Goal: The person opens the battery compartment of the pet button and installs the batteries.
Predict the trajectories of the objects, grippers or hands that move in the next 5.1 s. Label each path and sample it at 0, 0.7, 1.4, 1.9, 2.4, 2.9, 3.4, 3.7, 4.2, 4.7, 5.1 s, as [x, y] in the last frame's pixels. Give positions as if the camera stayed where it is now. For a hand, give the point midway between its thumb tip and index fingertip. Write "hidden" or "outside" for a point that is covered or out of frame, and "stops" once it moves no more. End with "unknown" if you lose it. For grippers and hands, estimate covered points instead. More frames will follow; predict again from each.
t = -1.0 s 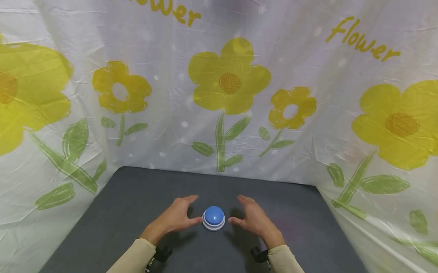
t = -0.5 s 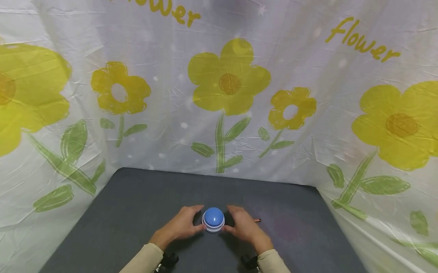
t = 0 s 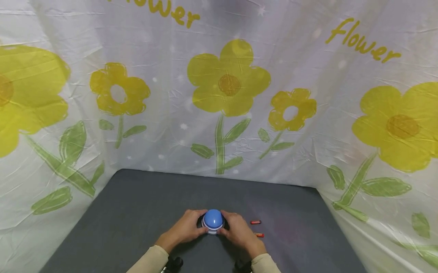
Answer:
blue and white pet button: [213, 221] [213, 216] [210, 198] [210, 196] [204, 203] [198, 215] [195, 224] stops
white battery cover: hidden hidden hidden hidden [205, 196] [199, 208] [196, 218] stops
left hand: [206, 220] [204, 214] [198, 195] [198, 195] [192, 197] [187, 210] [183, 221] stops
right hand: [215, 219] [214, 215] [215, 202] [217, 196] [210, 200] [204, 211] [200, 221] [199, 223] [201, 217] [191, 214] [190, 215]

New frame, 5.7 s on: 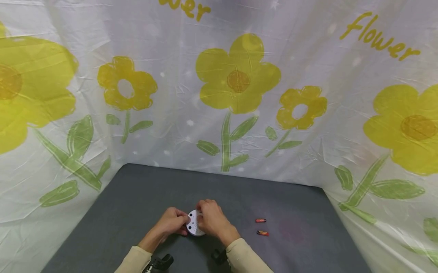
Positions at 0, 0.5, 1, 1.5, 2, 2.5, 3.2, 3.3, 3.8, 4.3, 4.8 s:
white battery cover: [198, 215] [199, 213] [202, 210] [244, 206] [280, 220] [284, 231] stops
right hand: [195, 213] [194, 212] [200, 206] [241, 202] [275, 217] [280, 227] [276, 219] [274, 218] [260, 213] [255, 220] [253, 221]

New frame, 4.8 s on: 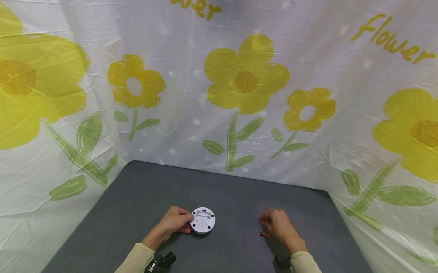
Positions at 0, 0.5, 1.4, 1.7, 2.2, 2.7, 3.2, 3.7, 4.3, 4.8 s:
red battery: [261, 221] [256, 212] [218, 203] [210, 207] [205, 212] stops
right hand: [256, 222] [249, 213] [214, 205] [205, 208] [201, 213] [199, 212] [206, 207] [206, 211] stops

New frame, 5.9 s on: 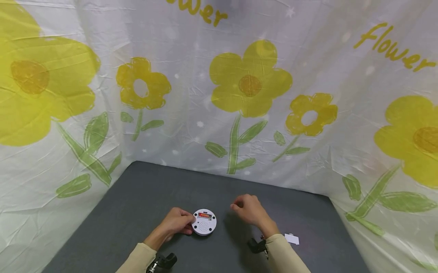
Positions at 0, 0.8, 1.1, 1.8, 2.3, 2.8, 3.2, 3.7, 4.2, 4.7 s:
red battery: [267, 238] [267, 238] [264, 237] [261, 232] [249, 219] [230, 208] [215, 205] [206, 207] [201, 212] [199, 216]
right hand: [227, 207] [253, 224] [259, 233] [257, 230] [244, 218] [226, 209] [211, 206] [201, 207] [197, 212] [197, 215]

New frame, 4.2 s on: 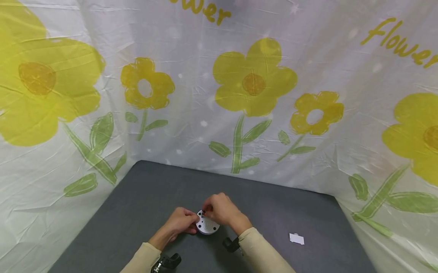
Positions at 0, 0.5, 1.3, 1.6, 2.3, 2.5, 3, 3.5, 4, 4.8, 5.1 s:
right hand: [201, 211] [201, 214] [206, 208] [203, 212] [203, 211] [204, 212] [213, 210] [246, 207] [272, 213] [290, 236] [289, 237]

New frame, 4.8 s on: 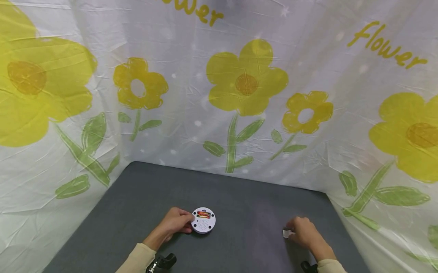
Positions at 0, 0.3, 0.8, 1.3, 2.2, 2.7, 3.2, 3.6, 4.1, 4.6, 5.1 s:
white battery cover: [288, 234] [288, 233] [287, 233] [282, 226] [251, 209] [232, 204] [217, 204] [208, 207] [202, 211] stops
right hand: [284, 233] [283, 234] [282, 234] [277, 227] [246, 210] [230, 206] [213, 206] [205, 208] [199, 211] stops

